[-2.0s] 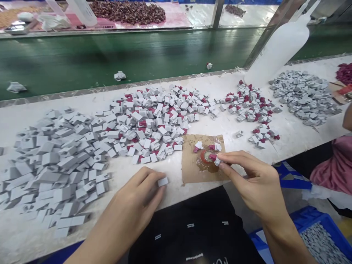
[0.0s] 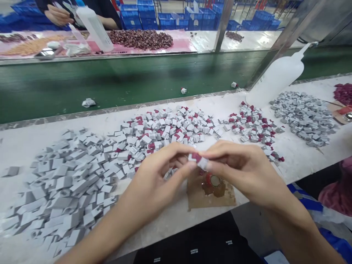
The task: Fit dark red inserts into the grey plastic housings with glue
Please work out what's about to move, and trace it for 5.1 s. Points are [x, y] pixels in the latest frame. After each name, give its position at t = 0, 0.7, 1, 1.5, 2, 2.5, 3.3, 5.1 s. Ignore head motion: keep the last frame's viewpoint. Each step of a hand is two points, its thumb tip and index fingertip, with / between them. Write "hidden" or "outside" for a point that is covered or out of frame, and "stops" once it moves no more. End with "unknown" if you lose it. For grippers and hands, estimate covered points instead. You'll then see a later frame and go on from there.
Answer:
dark red insert with grey end: [200, 161] [163, 92] [129, 119] stops
grey plastic housing: [192, 158] [160, 94] [125, 120] stops
dark red insert with grey end: [184, 91] [180, 87] [197, 110] [207, 249] [248, 196] [227, 194] [235, 193] [171, 95]
grey plastic housing: hidden hidden hidden hidden [106, 185] [154, 210] [207, 194] hidden
left hand: [196, 161]/[201, 157] [163, 86]/[164, 89] [196, 114]/[197, 108] [211, 215]/[210, 212] [107, 184]/[110, 181] [158, 209]/[158, 201] [211, 190]/[207, 182] [174, 96]/[172, 90]
right hand: [202, 166]/[197, 160] [179, 91]/[176, 88] [198, 109]/[196, 107] [217, 226]/[208, 221] [248, 195]/[247, 188] [229, 190]/[227, 185] [236, 189]/[234, 185] unknown

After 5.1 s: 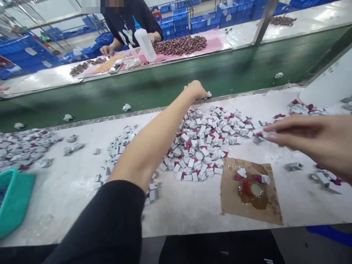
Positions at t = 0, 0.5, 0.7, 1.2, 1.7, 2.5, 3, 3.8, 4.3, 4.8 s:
dark red insert with grey end: [209, 94] [202, 114] stops
dark red insert with grey end: hidden hidden hidden [296, 207] [279, 201] [292, 213] [243, 152] [207, 89] [198, 110] [198, 110]
grey plastic housing: hidden hidden hidden [195, 191] [202, 201] [275, 205] [250, 158] [212, 127] [193, 111] [193, 111]
dark red insert with grey end: [279, 76] [279, 76] [279, 76] [279, 76] [279, 76] [279, 76] [279, 76] [226, 80] [264, 196] [270, 198]
left hand: [209, 95]/[207, 89] [153, 163]/[154, 157] [155, 161]/[158, 158] [192, 191]/[193, 186] [199, 202]/[200, 198] [267, 201]/[266, 194] [236, 153]/[232, 145] [216, 75]/[213, 80] [254, 187]/[262, 188] [149, 191]/[152, 182]

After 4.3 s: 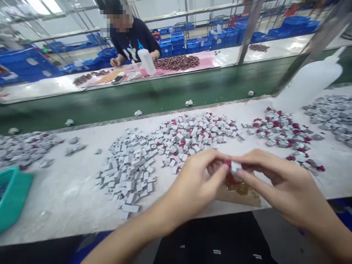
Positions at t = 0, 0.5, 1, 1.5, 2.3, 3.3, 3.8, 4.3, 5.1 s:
dark red insert with grey end: [233, 167] [241, 173] [247, 178] [250, 179] [248, 183] [206, 126] [192, 106] stops
grey plastic housing: hidden [151, 178] [184, 184] [195, 187] [241, 180] [202, 126] [189, 107] stops
dark red insert with grey end: [251, 93] [251, 93] [251, 93] [251, 93] [251, 93] [213, 98] hidden hidden [245, 174]
grey plastic housing: hidden hidden hidden hidden hidden hidden [146, 134] [158, 143] [187, 186]
left hand: [228, 164]/[234, 165] [147, 182]/[149, 177] [185, 189]/[184, 186] [198, 189]/[194, 184] [249, 186]/[244, 179] unknown

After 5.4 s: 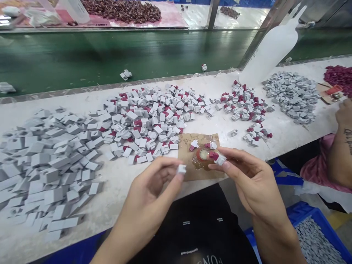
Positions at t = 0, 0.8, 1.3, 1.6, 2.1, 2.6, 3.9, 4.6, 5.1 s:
dark red insert with grey end: [217, 157] [220, 156] [177, 107] [162, 89] [147, 72] [167, 71] [121, 77] stops
grey plastic housing: [181, 169] [207, 157] hidden hidden hidden [164, 73] [117, 79] stops
dark red insert with grey end: [204, 67] [204, 67] [204, 67] [204, 67] [204, 67] [169, 48] [224, 176] [217, 162] [208, 161]
grey plastic housing: hidden hidden hidden hidden hidden hidden [107, 159] [145, 184] [142, 181]
left hand: [184, 170]/[183, 166] [210, 160]/[216, 157] unknown
right hand: [219, 160]/[218, 151] [218, 164]/[215, 157] [293, 58]/[285, 78] [285, 83]/[284, 114] [182, 71]/[186, 71] [174, 65]/[169, 58] [227, 180]/[227, 173] [221, 164]/[218, 160] [216, 162]/[209, 157]

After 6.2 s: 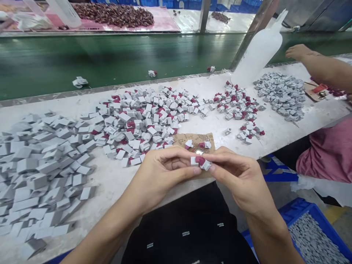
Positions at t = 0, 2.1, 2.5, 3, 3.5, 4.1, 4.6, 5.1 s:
dark red insert with grey end: [203, 162] [117, 64] stops
grey plastic housing: [194, 161] [112, 65] stops
dark red insert with grey end: [152, 73] hidden [219, 154] [205, 153] [211, 149] [198, 142] [77, 55] [151, 67]
grey plastic housing: hidden [47, 132] [109, 151] [144, 179] [177, 156] [190, 147] [95, 79] [110, 70]
dark red insert with grey end: [211, 69] [211, 69] [211, 69] [211, 69] [211, 69] [211, 69] [211, 69] [220, 114]
left hand: [207, 172]/[205, 163] [69, 135]/[59, 137] [103, 144]/[109, 151] [148, 182]/[145, 180] [186, 160]/[179, 155] [202, 150]/[200, 143] [105, 84]/[102, 78] [155, 67]/[150, 69]

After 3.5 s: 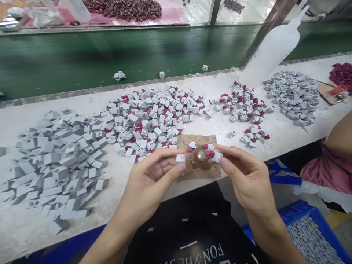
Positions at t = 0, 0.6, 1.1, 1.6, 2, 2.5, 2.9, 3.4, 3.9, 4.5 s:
dark red insert with grey end: [213, 155] [201, 151] [92, 65] [158, 66] [135, 64] stops
grey plastic housing: [180, 158] [193, 151] [106, 83] [120, 73] [130, 65] stops
dark red insert with grey end: [161, 74] [161, 74] [161, 74] [199, 114] [228, 146] [228, 155] [231, 153] [208, 159] [206, 160] [196, 156]
grey plastic housing: hidden hidden hidden hidden hidden hidden hidden [152, 178] [166, 173] [191, 153]
left hand: [189, 163]/[183, 157] [205, 156]/[203, 149] [116, 87]/[113, 82] [162, 64]/[157, 66] [120, 88]/[121, 84] [72, 153]/[72, 153] unknown
right hand: [216, 158]/[213, 149] [202, 155]/[199, 147] [138, 74]/[130, 68] [187, 82]/[189, 86] [223, 152]/[227, 151] [228, 160]/[226, 154] [231, 157]/[229, 153] [212, 160]/[209, 156] [211, 161]/[208, 156] [200, 159]/[199, 153]

